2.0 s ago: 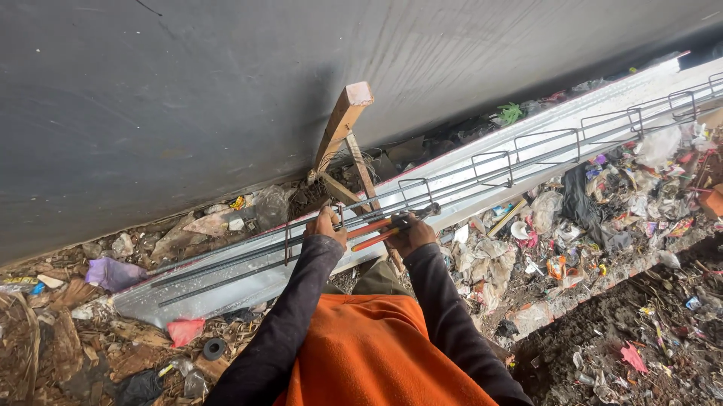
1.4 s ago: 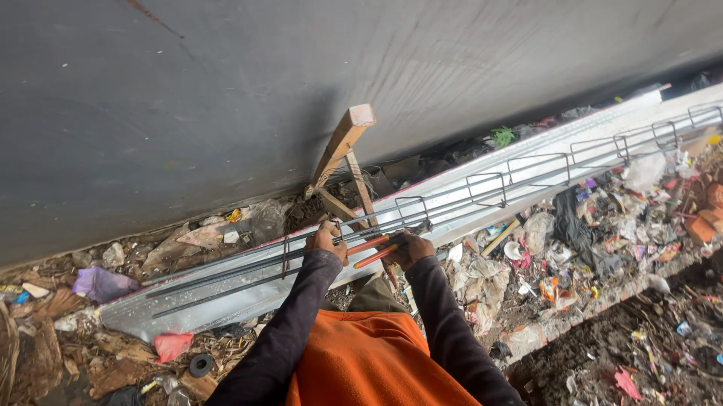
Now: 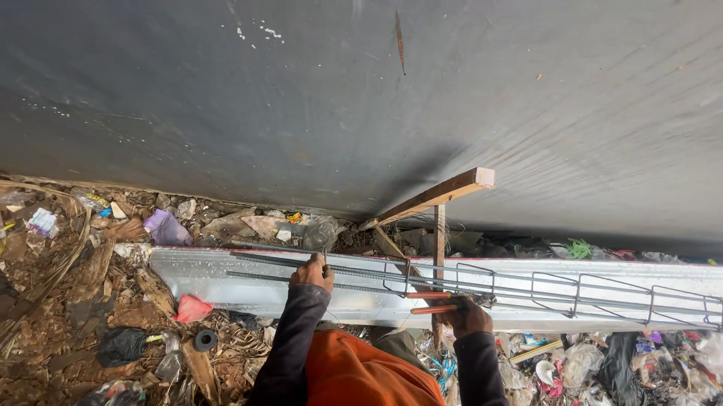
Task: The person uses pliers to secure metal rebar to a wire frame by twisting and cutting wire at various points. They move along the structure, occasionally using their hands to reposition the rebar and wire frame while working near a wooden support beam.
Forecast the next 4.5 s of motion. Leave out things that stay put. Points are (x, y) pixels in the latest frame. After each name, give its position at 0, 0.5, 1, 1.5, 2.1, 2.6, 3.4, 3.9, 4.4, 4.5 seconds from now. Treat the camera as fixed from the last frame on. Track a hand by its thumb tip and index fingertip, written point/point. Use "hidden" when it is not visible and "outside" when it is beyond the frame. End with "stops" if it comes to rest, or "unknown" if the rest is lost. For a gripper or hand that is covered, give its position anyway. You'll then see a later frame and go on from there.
orange-handled pliers: (450, 302) (460, 303) (445, 313) (442, 317) (438, 319) (444, 321) (483, 369) (489, 368) (501, 340) (515, 313)
rectangular steel stirrup: (395, 277) (395, 277) (401, 283) (400, 284) (401, 282) (405, 281) stops
rusty rectangular steel stirrup: (323, 259) (329, 281) stops
left hand: (327, 269)/(322, 266) (365, 274)/(361, 275) (407, 291)/(397, 281) (408, 289)/(400, 278) (405, 289)/(398, 284) (406, 291)/(401, 292) (409, 291)/(401, 290) (409, 293)/(402, 291) (403, 287)/(403, 307) (395, 294)/(393, 318)
right hand: (467, 298)/(457, 296) (477, 302)/(468, 298) (456, 312)/(448, 308) (461, 313)/(450, 311) (458, 314)/(446, 313) (464, 317)/(452, 315) (473, 350)/(466, 347) (477, 345)/(483, 355) (489, 331)/(497, 331) (500, 315)/(512, 312)

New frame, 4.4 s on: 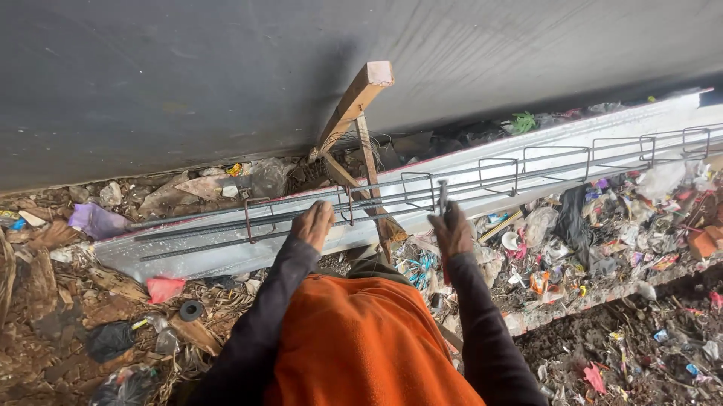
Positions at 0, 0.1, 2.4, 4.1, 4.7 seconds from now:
orange-handled pliers: (444, 220) (455, 191) (451, 181) stops
left hand: (323, 200)/(332, 220) (316, 209)/(325, 232) (431, 301)/(433, 296) (322, 237)/(321, 240) (348, 225)/(347, 212)
right hand: (431, 215)/(440, 213) (441, 197)/(452, 191) outside (597, 219)/(592, 211) (362, 208)/(366, 207)

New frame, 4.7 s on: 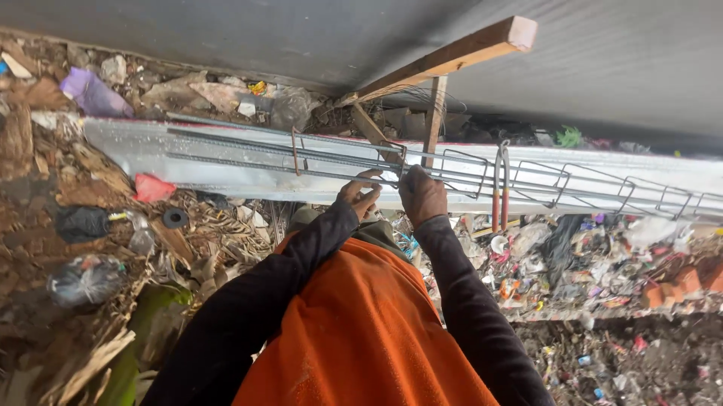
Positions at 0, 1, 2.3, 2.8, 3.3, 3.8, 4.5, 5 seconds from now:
left hand: (379, 191)/(380, 176) (388, 190)/(386, 190) (391, 194)/(398, 181) (391, 193)/(390, 181) (385, 190)/(388, 175) (388, 190)/(393, 174) (387, 188)/(388, 179) (384, 195)/(381, 174)
right hand: (403, 180)/(408, 181) (405, 186)/(405, 186) (411, 203)/(401, 199) (389, 197)/(381, 203) (384, 189)/(382, 189) (387, 208)/(384, 197) (427, 205)/(432, 191) (405, 197)/(411, 185)

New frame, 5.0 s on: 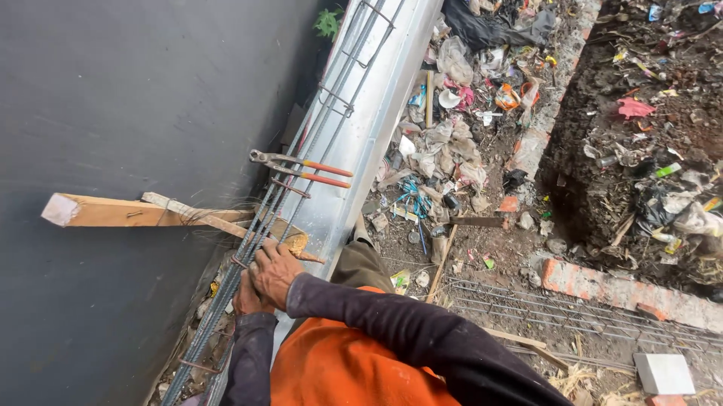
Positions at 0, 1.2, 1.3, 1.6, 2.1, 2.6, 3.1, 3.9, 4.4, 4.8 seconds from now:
rectangular steel stirrup: (242, 263) (253, 241) (248, 244) (243, 242) (236, 240) (227, 238) (218, 245) (226, 246) (226, 248) (221, 252)
short piece of thin tie wire: hidden (264, 265) hidden hidden hidden hidden (229, 266) hidden hidden (247, 261)
left hand: (273, 278)/(254, 268) (278, 250)/(275, 237) (274, 258)/(265, 242) (252, 261)/(240, 251) (253, 245)/(242, 230) (259, 244)/(251, 240) (255, 250)/(248, 246) (259, 251)/(252, 247) (259, 259)/(251, 251) (250, 264)/(247, 255)
right hand: (263, 281)/(259, 265) (268, 297)/(260, 290) (269, 277)/(265, 275) (213, 290)/(212, 283) (202, 291)/(197, 283) (204, 289)/(214, 281) (221, 310)/(232, 298) (263, 286)/(275, 281) (373, 272)/(378, 264) (256, 272)/(260, 265)

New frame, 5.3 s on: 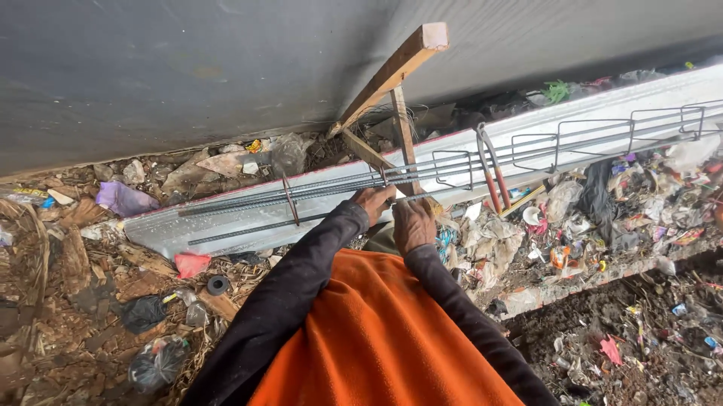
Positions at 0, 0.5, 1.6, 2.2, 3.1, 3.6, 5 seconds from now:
orange-handled pliers: (491, 168) (491, 168) (444, 186) (438, 194) (430, 197) (423, 212) (419, 220)
right hand: (395, 209)/(396, 210) (398, 199)/(390, 211) (463, 185)/(453, 176) (450, 189)/(439, 176) (457, 207)/(448, 192) (445, 233)/(440, 209) (426, 242)/(432, 225)

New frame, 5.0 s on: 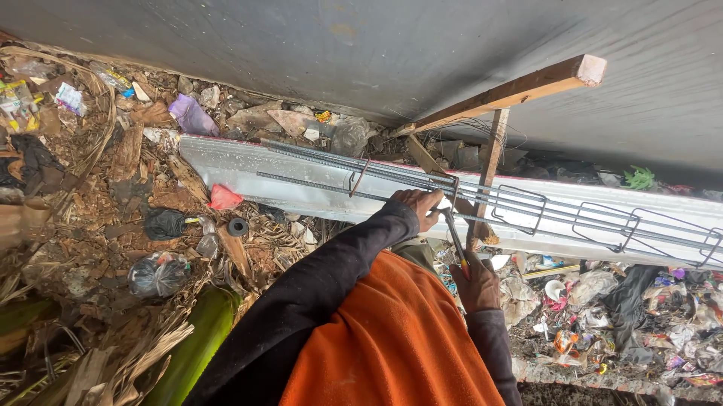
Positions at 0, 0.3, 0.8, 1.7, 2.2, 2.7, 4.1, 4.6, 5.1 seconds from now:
orange-handled pliers: (458, 244) (455, 247) (461, 253) (445, 249) (431, 244) (429, 253) (437, 248) (447, 259) (440, 258)
rectangular steel stirrup: (445, 191) (444, 192) (438, 190) (433, 188) (432, 185) (434, 192) (438, 190) (439, 201) (439, 201)
left hand: (438, 215)/(438, 197) (437, 216)/(436, 202) (439, 214)/(437, 205) (439, 211)/(431, 210) (445, 203)/(430, 202) (439, 199)/(428, 204) (445, 201)/(434, 202) (390, 225)/(403, 186) (348, 216)/(352, 158)
right hand: (452, 267)/(464, 253) (449, 264)/(455, 260) (453, 271)/(462, 269) (443, 264)/(447, 265) (430, 242)/(436, 242) (428, 267)/(425, 272) (443, 269)/(438, 276) (444, 280)/(461, 276) (447, 279)/(441, 285)

